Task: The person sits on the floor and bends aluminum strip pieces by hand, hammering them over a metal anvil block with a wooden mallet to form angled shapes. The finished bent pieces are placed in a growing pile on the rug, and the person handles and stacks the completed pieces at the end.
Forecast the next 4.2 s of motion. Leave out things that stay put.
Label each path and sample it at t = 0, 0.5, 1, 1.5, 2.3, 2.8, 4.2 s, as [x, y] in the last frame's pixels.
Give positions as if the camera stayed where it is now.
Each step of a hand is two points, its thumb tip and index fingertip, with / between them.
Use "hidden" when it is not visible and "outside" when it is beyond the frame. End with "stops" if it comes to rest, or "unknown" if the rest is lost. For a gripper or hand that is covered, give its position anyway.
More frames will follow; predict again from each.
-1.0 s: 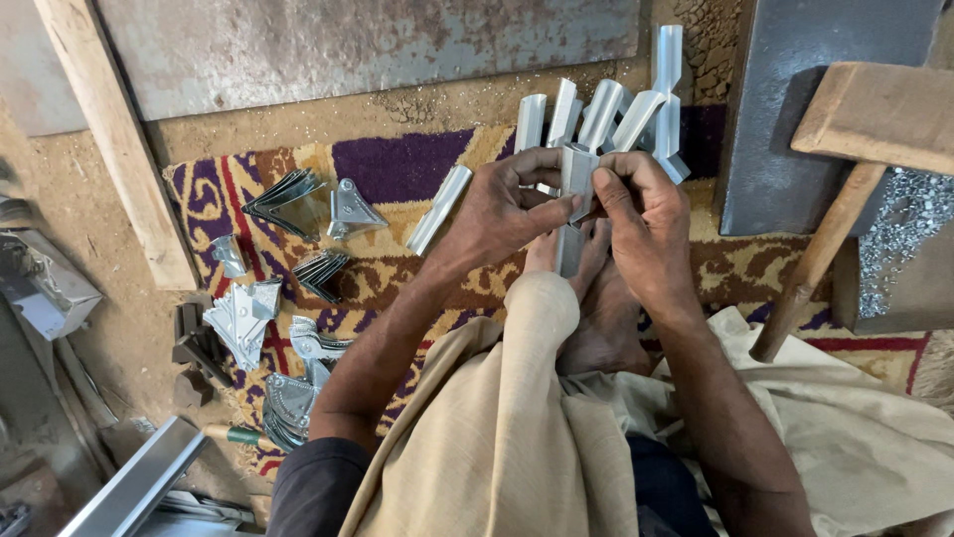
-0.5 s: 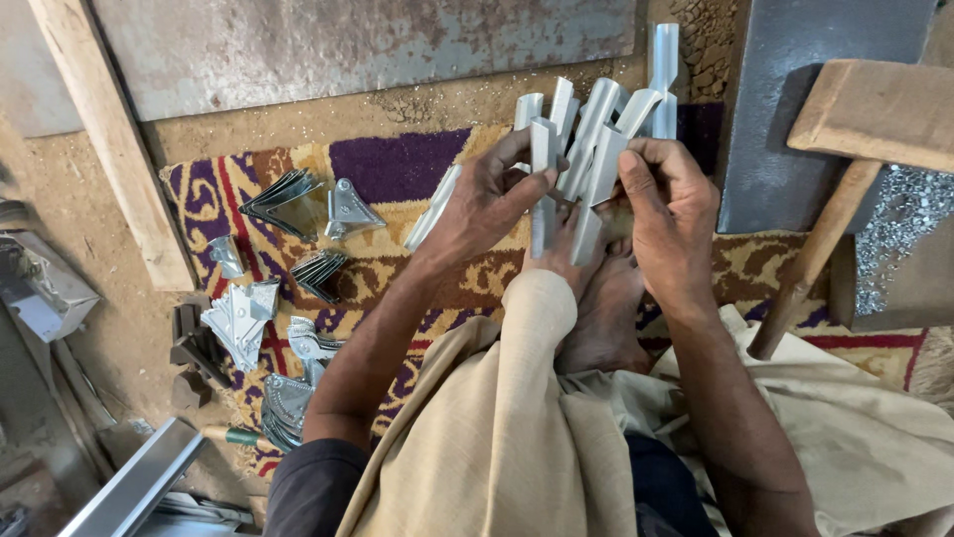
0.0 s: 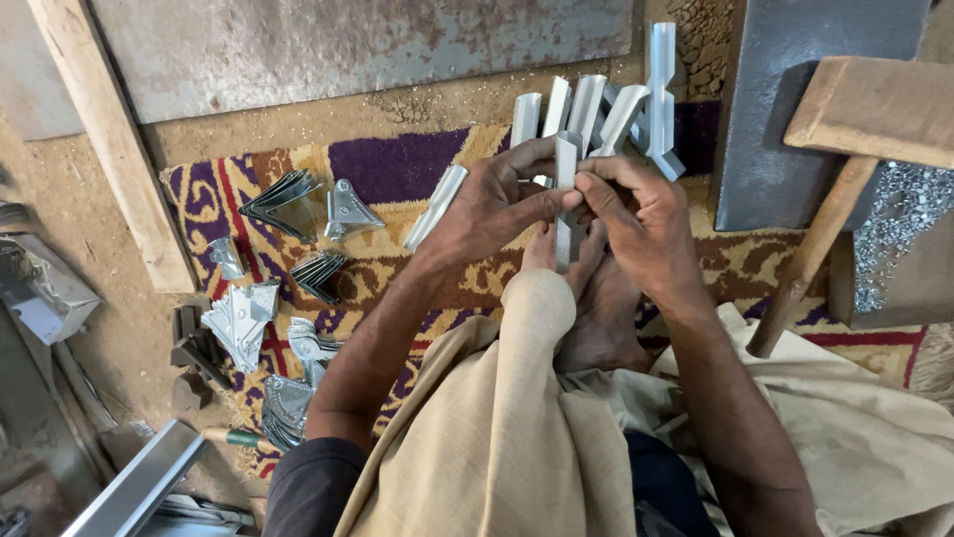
notched silver metal strip: [565, 201] [563, 205] [564, 206] [565, 206] [506, 153] stops
notched silver metal strip: [569, 201] [568, 206] [569, 208] [581, 202] [567, 157] hidden hidden
stack of nested silver metal strips: [435, 206] [435, 206] [435, 206] [435, 206] [440, 180] [539, 164] [562, 211]
left hand: [568, 202]/[564, 143] [568, 205]/[570, 159] [569, 205]/[570, 164] [566, 192]/[561, 150] [450, 196]/[440, 172] [547, 182]/[545, 149] [570, 210]/[567, 167]
right hand: [585, 183]/[580, 172] [585, 185]/[576, 180] [586, 185]/[577, 182] [602, 176]/[602, 174] [593, 181]/[591, 181] [549, 221]/[554, 188] [580, 180]/[574, 188]

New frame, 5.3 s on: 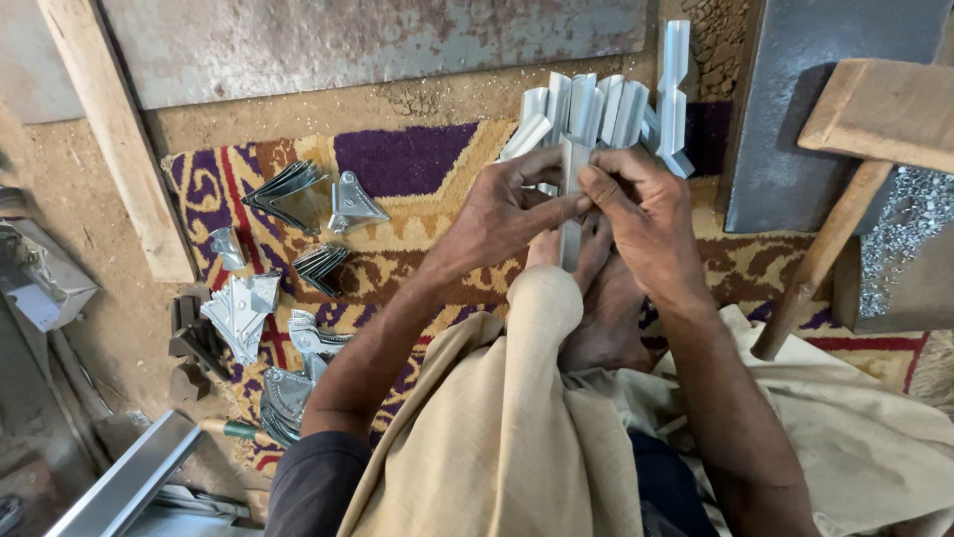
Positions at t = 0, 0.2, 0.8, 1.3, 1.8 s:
stack of nested silver metal strips: [572, 204] [575, 211] [574, 207] [575, 209] [621, 211]
left hand: [579, 206]/[585, 157] [582, 210]/[584, 160] [582, 200]/[586, 167] [584, 201]/[590, 172] [606, 180]/[613, 152]
right hand: [587, 176]/[582, 172] [594, 174]/[586, 174] [599, 170]/[583, 174] [599, 174]/[586, 176] [657, 159]/[635, 166]

